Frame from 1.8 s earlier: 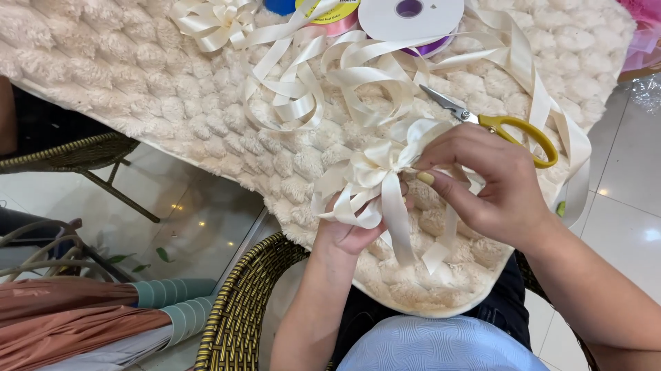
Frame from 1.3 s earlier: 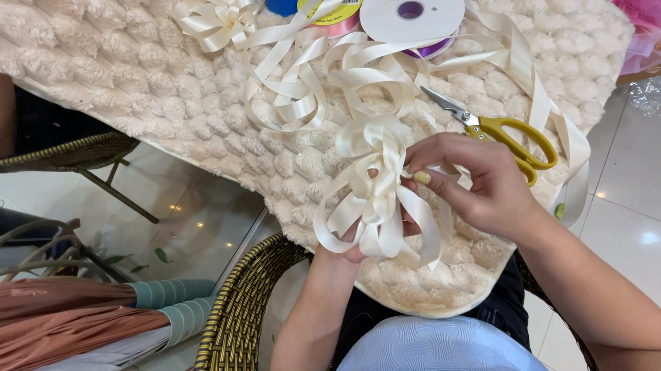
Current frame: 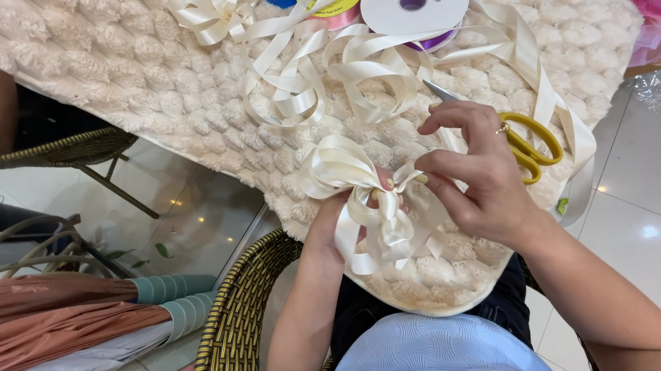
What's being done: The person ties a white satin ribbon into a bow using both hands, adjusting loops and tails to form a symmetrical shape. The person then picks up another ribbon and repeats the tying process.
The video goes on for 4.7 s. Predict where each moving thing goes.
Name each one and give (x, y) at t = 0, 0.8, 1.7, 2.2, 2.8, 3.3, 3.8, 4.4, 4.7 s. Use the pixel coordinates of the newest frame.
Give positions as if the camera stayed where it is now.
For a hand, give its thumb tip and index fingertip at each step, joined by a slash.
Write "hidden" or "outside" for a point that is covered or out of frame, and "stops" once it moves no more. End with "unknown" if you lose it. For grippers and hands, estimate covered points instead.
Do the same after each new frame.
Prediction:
white satin ribbon bow: (376, 196) (377, 206) (377, 213) (379, 203) (382, 205) (379, 206) (389, 198) stops
left hand: (359, 177)/(386, 174) (356, 207)/(380, 198) (367, 212)/(389, 210) (367, 198)/(399, 202) (388, 188)/(400, 194) (356, 193)/(395, 197) (388, 175)/(411, 179) (398, 177)/(415, 177) (400, 175)/(415, 174)
right hand: (427, 170)/(418, 172) (434, 203)/(425, 198) (408, 213)/(407, 214) (414, 202)/(407, 192) (414, 198)/(412, 198) (414, 196)/(405, 186) (417, 178)/(427, 182) (415, 189)/(423, 188) (432, 183)/(418, 174)

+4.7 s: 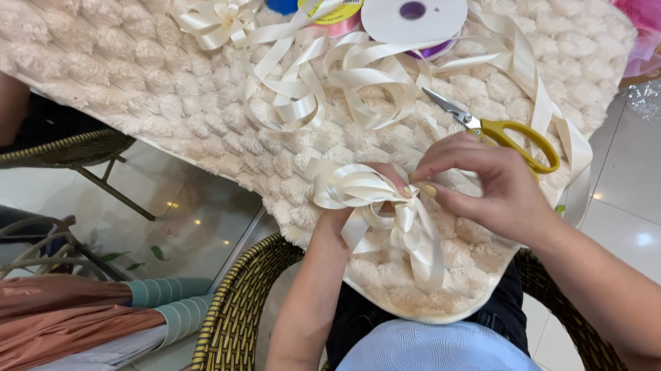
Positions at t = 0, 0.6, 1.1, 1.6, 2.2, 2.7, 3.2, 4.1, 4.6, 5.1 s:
white satin ribbon bow: (384, 201) (391, 195) (390, 193) (382, 188) (376, 186) (376, 194) (372, 189) (364, 189) (347, 174) (361, 172)
left hand: (398, 181)/(413, 179) (399, 188)/(410, 183) (400, 191)/(407, 182) (400, 193)/(411, 180) (372, 193)/(386, 172) (383, 203)/(390, 189) (390, 198)/(397, 185) (376, 193)/(379, 181) (360, 173)/(364, 156) (372, 171)/(370, 148)
right hand: (430, 189)/(416, 180) (422, 187)/(415, 178) (432, 207)/(426, 186) (458, 171)/(450, 141) (476, 128)/(495, 65) (410, 196)/(402, 189) (412, 178)/(417, 183) (464, 182)/(459, 187) (493, 67)/(495, 27) (434, 99)/(431, 87)

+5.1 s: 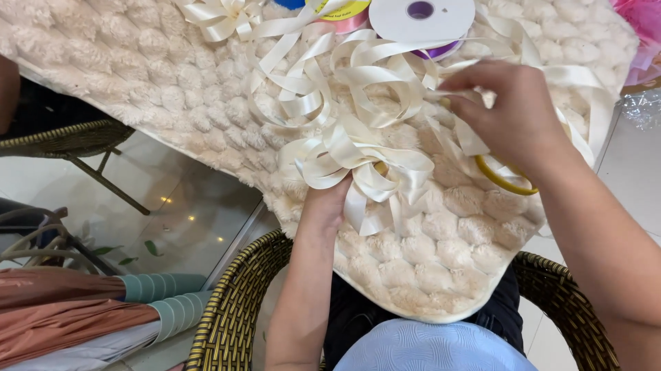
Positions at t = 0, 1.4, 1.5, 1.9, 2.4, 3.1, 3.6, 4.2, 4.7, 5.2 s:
white satin ribbon bow: (367, 170) (373, 157) (373, 156) (374, 155) (383, 143) (393, 117) (422, 127) (437, 186) (432, 215) (442, 179)
left hand: (378, 170)/(376, 147) (381, 164)/(365, 131) (383, 163)/(369, 129) (389, 164)/(375, 132) (393, 148)/(387, 130) (373, 124)/(375, 106) (355, 123)/(356, 109) (431, 245)/(449, 237) (435, 214)/(422, 202) (405, 185)/(414, 152)
right hand: (444, 100)/(441, 88) (406, 162)/(397, 155) (412, 158)/(398, 157) (403, 160)/(400, 150) (406, 147)/(401, 143) (422, 131)/(414, 110) (436, 115)/(431, 129) (471, 169)/(455, 163) (447, 232)/(423, 209) (456, 176)/(422, 192)

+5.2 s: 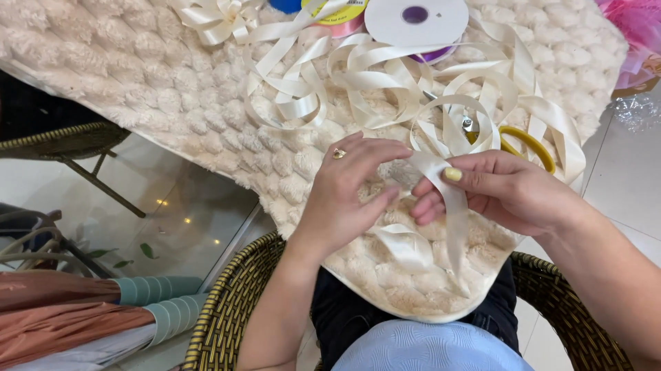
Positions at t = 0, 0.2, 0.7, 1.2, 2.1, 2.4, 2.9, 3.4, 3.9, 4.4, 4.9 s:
white satin ribbon bow: (436, 180) (427, 178) (409, 170) (418, 139) (409, 149) (408, 142) (372, 155) (352, 144) (403, 156) (407, 150) (406, 143)
left hand: (400, 187)/(408, 154) (385, 159)/(390, 149) (335, 130)/(343, 119) (399, 180)/(401, 146) (403, 152)/(397, 135) (405, 140)/(400, 127) (329, 71)/(319, 68) (243, 86)/(236, 86) (392, 129)/(388, 124) (401, 140)/(401, 125) (400, 140)/(394, 134)
right hand: (450, 177)/(416, 193) (450, 185)/(410, 185) (442, 199)/(429, 195) (437, 148)/(429, 122) (409, 146)/(415, 136) (407, 133)/(417, 122) (395, 221)/(381, 174) (457, 196)/(461, 188) (440, 151)/(433, 143) (417, 128)/(422, 116) (471, 102)/(431, 100)

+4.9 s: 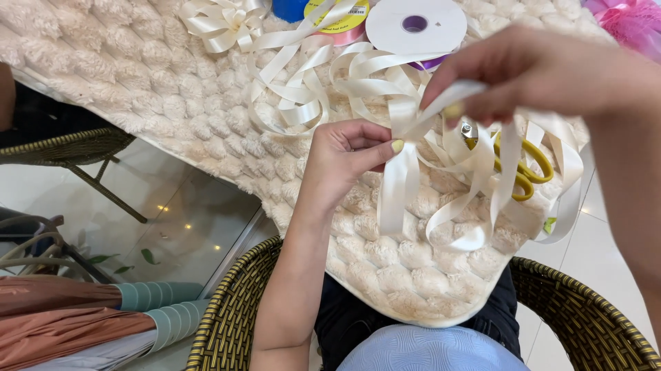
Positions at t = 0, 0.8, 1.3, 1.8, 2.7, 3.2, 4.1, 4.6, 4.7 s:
white satin ribbon bow: (407, 149) (374, 160) (401, 155) (404, 158) (327, 123) (310, 117) (400, 160) (405, 161) (402, 167)
left hand: (401, 146)/(395, 141) (364, 162)/(358, 152) (395, 160)/(384, 156) (405, 162)/(391, 157) (314, 117)/(307, 119) (305, 118)/(302, 121) (399, 167)/(396, 168) (402, 167)/(398, 158) (395, 169)/(391, 157)
right hand: (470, 110)/(431, 108) (437, 116)/(433, 112) (409, 164)/(415, 156) (421, 161)/(416, 153) (429, 209)/(406, 185) (371, 212)/(368, 166) (412, 146)/(424, 141) (410, 148)/(417, 141) (429, 155)/(418, 136)

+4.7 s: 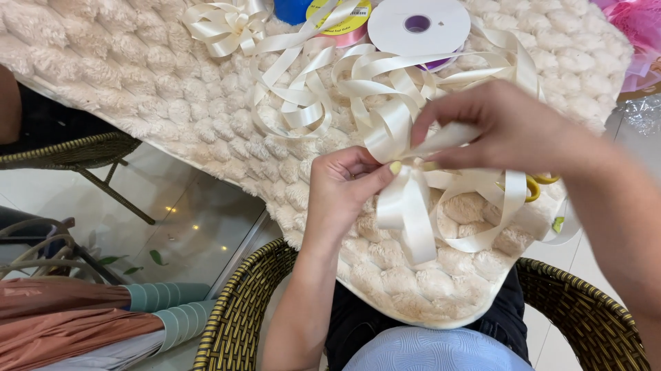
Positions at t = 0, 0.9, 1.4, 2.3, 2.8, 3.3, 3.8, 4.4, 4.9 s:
white satin ribbon bow: (405, 170) (389, 201) (403, 203) (397, 185) (348, 169) (397, 181) (409, 175) (326, 125) (347, 122)
left hand: (398, 171)/(393, 160) (382, 194)/(374, 191) (402, 203)/(393, 192) (392, 182)/(396, 165) (340, 172)/(333, 154) (396, 178)/(387, 167) (410, 177)/(401, 164) (321, 126)/(312, 118) (351, 120)/(342, 120)
right hand: (432, 157)/(421, 138) (403, 194)/(400, 196) (391, 237)/(387, 224) (403, 238)/(395, 157) (396, 195)/(404, 154) (430, 189)/(426, 133) (421, 167)/(431, 105) (522, 149)/(523, 123) (384, 205)/(371, 181)

